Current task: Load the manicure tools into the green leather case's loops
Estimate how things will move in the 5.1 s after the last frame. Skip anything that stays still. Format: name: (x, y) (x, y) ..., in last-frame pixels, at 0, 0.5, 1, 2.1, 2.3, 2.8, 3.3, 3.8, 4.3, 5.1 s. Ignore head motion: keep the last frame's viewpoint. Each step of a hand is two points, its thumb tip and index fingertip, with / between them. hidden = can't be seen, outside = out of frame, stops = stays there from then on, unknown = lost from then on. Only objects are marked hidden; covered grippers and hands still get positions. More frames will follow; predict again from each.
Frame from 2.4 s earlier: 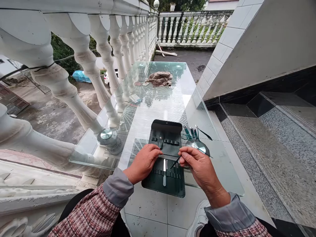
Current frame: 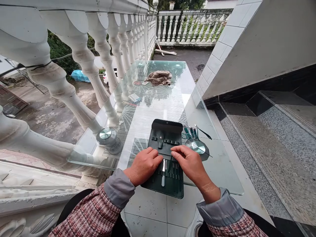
slim green manicure tool: (170, 163) (167, 167) (167, 174) stops
slim dark manicure tool: hidden hidden (207, 155) (203, 151) (198, 152) (176, 161) (173, 163) (171, 169) (170, 174) (171, 178)
right hand: (172, 151)/(171, 152) (171, 159)/(168, 163) (176, 159)/(172, 159) (204, 147)/(204, 150) (198, 146)/(197, 140) (176, 158)/(177, 154) (173, 155)/(174, 155) (174, 160)/(171, 162) (173, 166)/(170, 170) (201, 149)/(199, 145)

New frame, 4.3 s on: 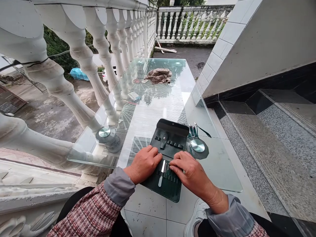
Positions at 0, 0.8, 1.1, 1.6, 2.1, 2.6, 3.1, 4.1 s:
left hand: (160, 157)/(158, 160) (160, 157)/(159, 159) (159, 156)/(160, 158) (171, 194)/(168, 173) (169, 196)/(168, 174) (156, 168)/(156, 153) (150, 163)/(152, 158) (149, 158)/(150, 159)
right hand: (173, 164)/(170, 168) (201, 147)/(199, 143) (204, 148)/(202, 148) (197, 152)/(196, 154) (199, 154)/(197, 156) (197, 152)/(196, 153) (204, 154)/(199, 155) (198, 152)/(195, 146)

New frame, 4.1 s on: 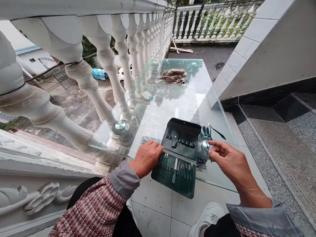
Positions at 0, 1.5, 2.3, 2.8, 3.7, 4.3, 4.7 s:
thin metal-tipped manicure pick: (209, 149) (175, 156) (172, 159) (171, 160) (169, 163) stops
right hand: (210, 150)/(207, 144) (176, 144)/(179, 144) (172, 148)/(173, 148) (172, 148)/(171, 151) (173, 152)/(168, 155) (189, 147)/(184, 144) (203, 149)/(206, 150)

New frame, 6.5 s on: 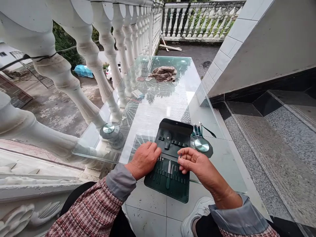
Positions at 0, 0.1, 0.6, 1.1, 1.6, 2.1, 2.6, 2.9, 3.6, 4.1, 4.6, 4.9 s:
thin metal-tipped manicure tool: (179, 159) (176, 160) (167, 162) (165, 162) (166, 163) (165, 164) (164, 166) (164, 166) (163, 168) stops
right hand: (178, 159)/(177, 155) (175, 156)/(175, 157) (166, 155)/(168, 156) (164, 156)/(167, 157) (168, 151)/(170, 155) (168, 153)/(168, 155) (172, 151)/(169, 153) (166, 152)/(167, 159) (165, 159)/(168, 167) (177, 153)/(175, 156) (163, 192)/(170, 182) (164, 189)/(171, 182)

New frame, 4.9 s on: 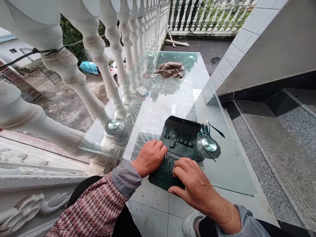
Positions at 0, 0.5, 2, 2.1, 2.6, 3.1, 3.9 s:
right hand: (170, 187)/(176, 180) (183, 169)/(186, 173) (180, 195)/(174, 186) (180, 196)/(174, 187) (181, 194)/(176, 184) (179, 193)/(174, 183) (184, 185)/(176, 179)

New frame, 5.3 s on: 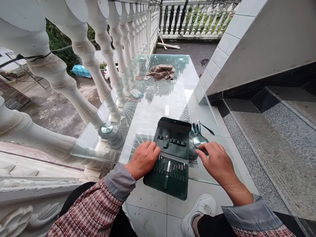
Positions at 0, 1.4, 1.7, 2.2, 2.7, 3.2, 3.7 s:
thin dark manicure stick: (197, 149) (171, 161) (166, 163) (166, 162) (164, 167) stops
right hand: (198, 149)/(201, 150) (171, 152)/(173, 152) (167, 151)/(169, 150) (167, 150)/(168, 151) (164, 156)/(165, 161) (173, 158)/(166, 155) (173, 161)/(166, 160)

